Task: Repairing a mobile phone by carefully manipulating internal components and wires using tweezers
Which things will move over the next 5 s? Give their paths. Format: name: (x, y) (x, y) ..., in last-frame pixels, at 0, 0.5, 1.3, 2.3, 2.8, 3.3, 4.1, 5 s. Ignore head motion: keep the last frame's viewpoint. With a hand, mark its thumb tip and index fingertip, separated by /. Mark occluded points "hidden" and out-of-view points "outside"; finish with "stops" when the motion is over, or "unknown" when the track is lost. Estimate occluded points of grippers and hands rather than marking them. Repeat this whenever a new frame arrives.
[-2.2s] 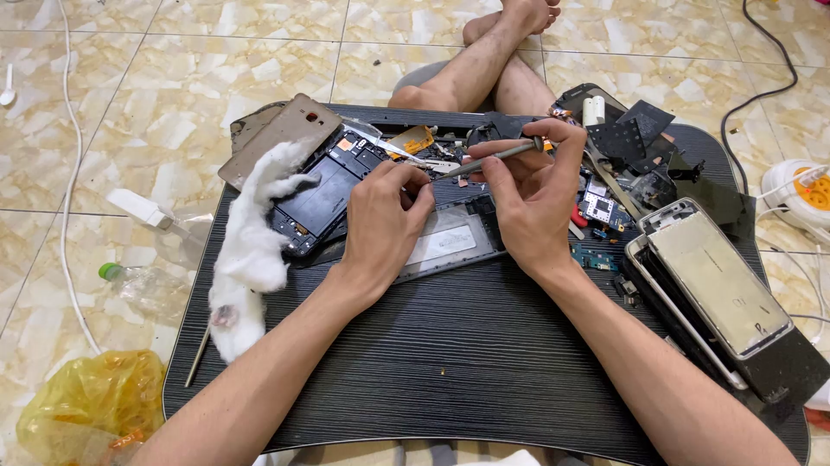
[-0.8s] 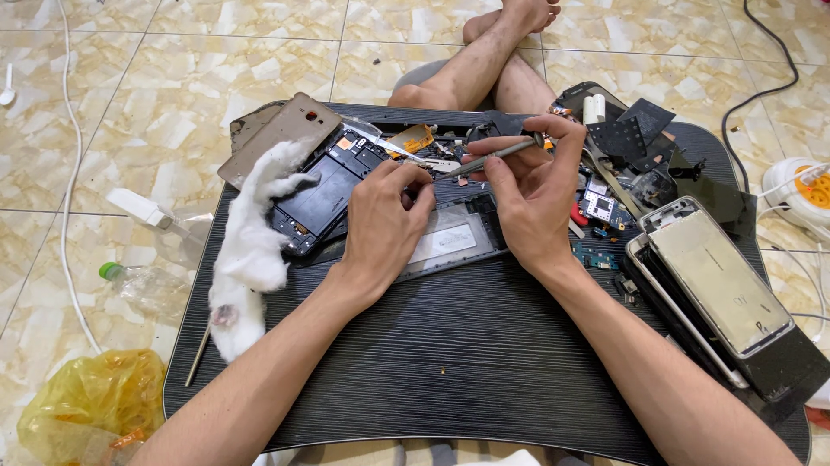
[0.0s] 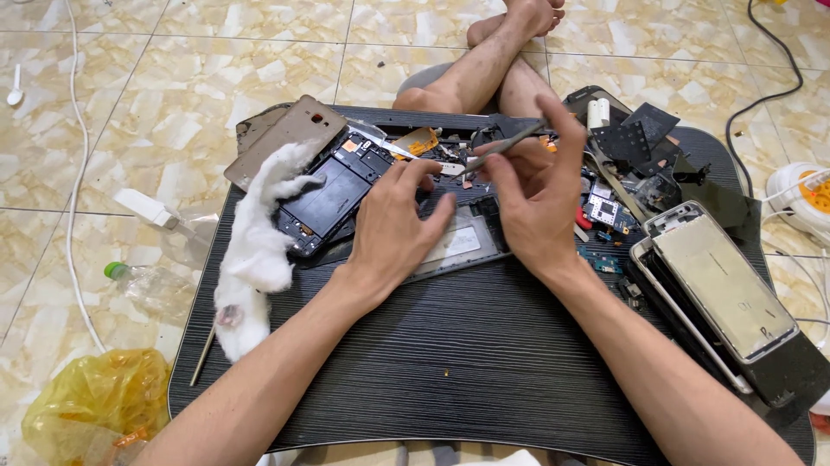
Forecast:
gray precision screwdriver: (499, 149) (544, 138) (542, 140) (511, 153) (526, 152) (522, 155) (527, 151) (529, 153)
gray phone frame with white label: (446, 243) (447, 236) (440, 235) (435, 251) (436, 251) (437, 251) (436, 250) (426, 254)
left hand: (450, 194)/(441, 174) (486, 256)/(456, 199) (488, 248)/(459, 185) (484, 234)/(435, 182) (485, 231)/(433, 179) (485, 230)/(431, 179) (484, 226)/(427, 178) (478, 231)/(438, 180)
right hand: (491, 156)/(546, 95) (534, 145)/(582, 91) (532, 142)/(583, 93) (503, 157)/(547, 99) (519, 153)/(560, 102) (515, 158)/(551, 102) (521, 150)/(564, 98) (523, 153)/(570, 101)

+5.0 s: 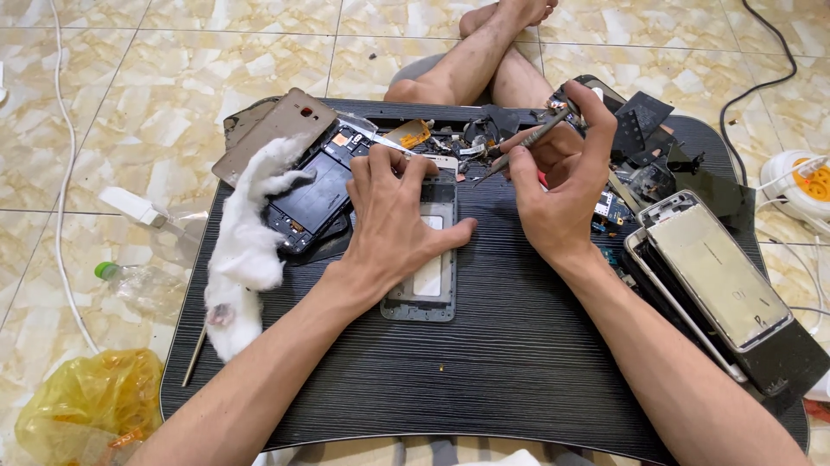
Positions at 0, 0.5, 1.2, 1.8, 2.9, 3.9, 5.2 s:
gray precision screwdriver: (524, 144) (518, 146) (493, 160) (475, 162) (477, 158) (471, 155) (473, 165)
left hand: (473, 224)/(432, 173) (475, 226)/(430, 181) (481, 220)/(434, 180) (476, 218)/(425, 178) (475, 219)/(415, 171) stops
right hand: (518, 144)/(565, 90) (509, 147)/(555, 93) (485, 167)/(518, 107) (472, 170)/(489, 109) (456, 165)/(487, 114) (458, 171)/(483, 107) (451, 176)/(484, 128)

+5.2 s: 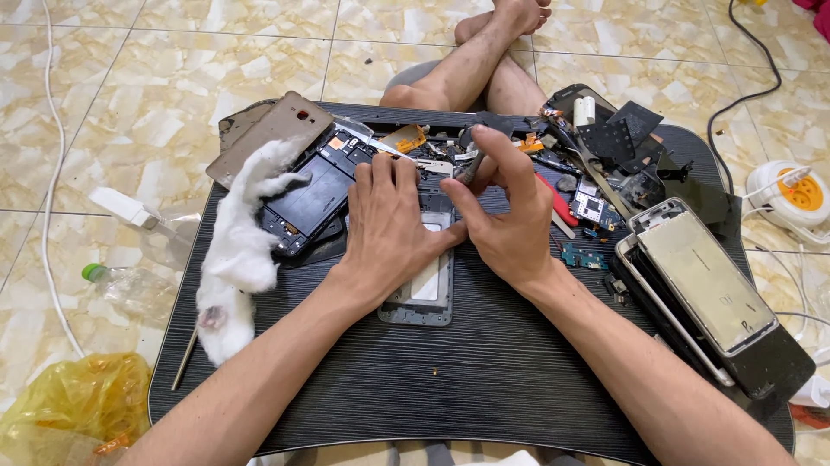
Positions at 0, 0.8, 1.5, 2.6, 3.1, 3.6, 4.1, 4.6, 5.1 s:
left hand: (469, 218)/(411, 174) (470, 217)/(411, 177) (473, 219)/(411, 177) (472, 226)/(415, 190) stops

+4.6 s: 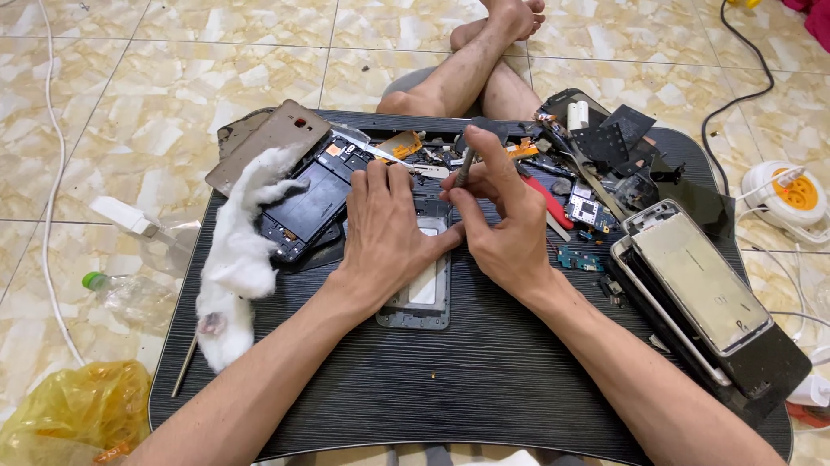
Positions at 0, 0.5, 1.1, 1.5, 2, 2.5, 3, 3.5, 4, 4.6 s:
gray precision screwdriver: (462, 175) (462, 173) (474, 144) (471, 140) (475, 140) (483, 157) stops
left hand: (467, 230)/(408, 195) (466, 231)/(409, 193) (452, 209)/(406, 194) (451, 209)/(407, 197) (451, 209)/(408, 194) (424, 184)/(411, 171) (423, 177)/(418, 177) (417, 180)/(419, 179) (419, 186)/(422, 182) (420, 187)/(423, 183)
right hand: (454, 187)/(472, 128) (451, 185)/(474, 125) (467, 144)/(509, 116) (467, 143)/(499, 118) (469, 143)/(500, 118) (493, 153)/(532, 137) (491, 155)/(530, 137) (493, 153)/(532, 130) stops

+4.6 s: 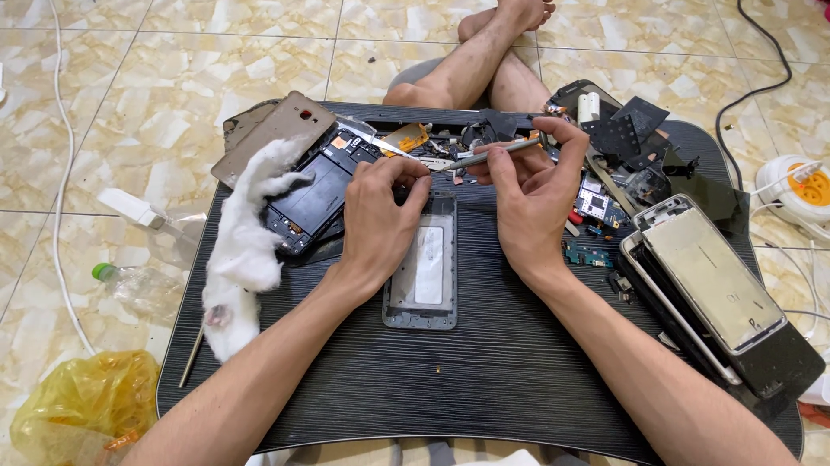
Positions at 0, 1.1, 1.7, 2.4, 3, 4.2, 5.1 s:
gray precision screwdriver: (488, 155) (500, 143) (514, 149) (498, 170) (486, 176) stops
gray phone frame with white label: (421, 259) (421, 259) (428, 255) (440, 249) stops
left hand: (425, 180)/(429, 177) (433, 191)/(430, 168) (442, 199)/(431, 182) (437, 183)/(416, 177) stops
right hand: (496, 148)/(534, 122) (491, 149)/(556, 96) (507, 150)/(576, 95) (490, 177)/(534, 109) (479, 185)/(508, 119) stops

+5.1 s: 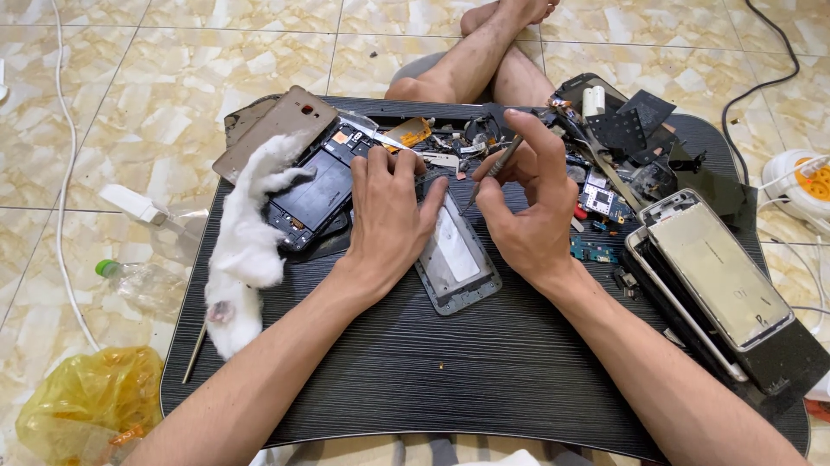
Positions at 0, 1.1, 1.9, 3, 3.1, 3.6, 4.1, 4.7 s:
gray precision screwdriver: (493, 170) (486, 162) (485, 165) (474, 176) (471, 179) (483, 174) (472, 175) (482, 166)
right hand: (489, 178)/(515, 110) (471, 177)/(497, 107) (469, 173)/(488, 123) (463, 181)/(473, 136) (456, 183)/(464, 142) (471, 181)/(492, 125) (457, 182)/(466, 135) (472, 178)/(503, 116)

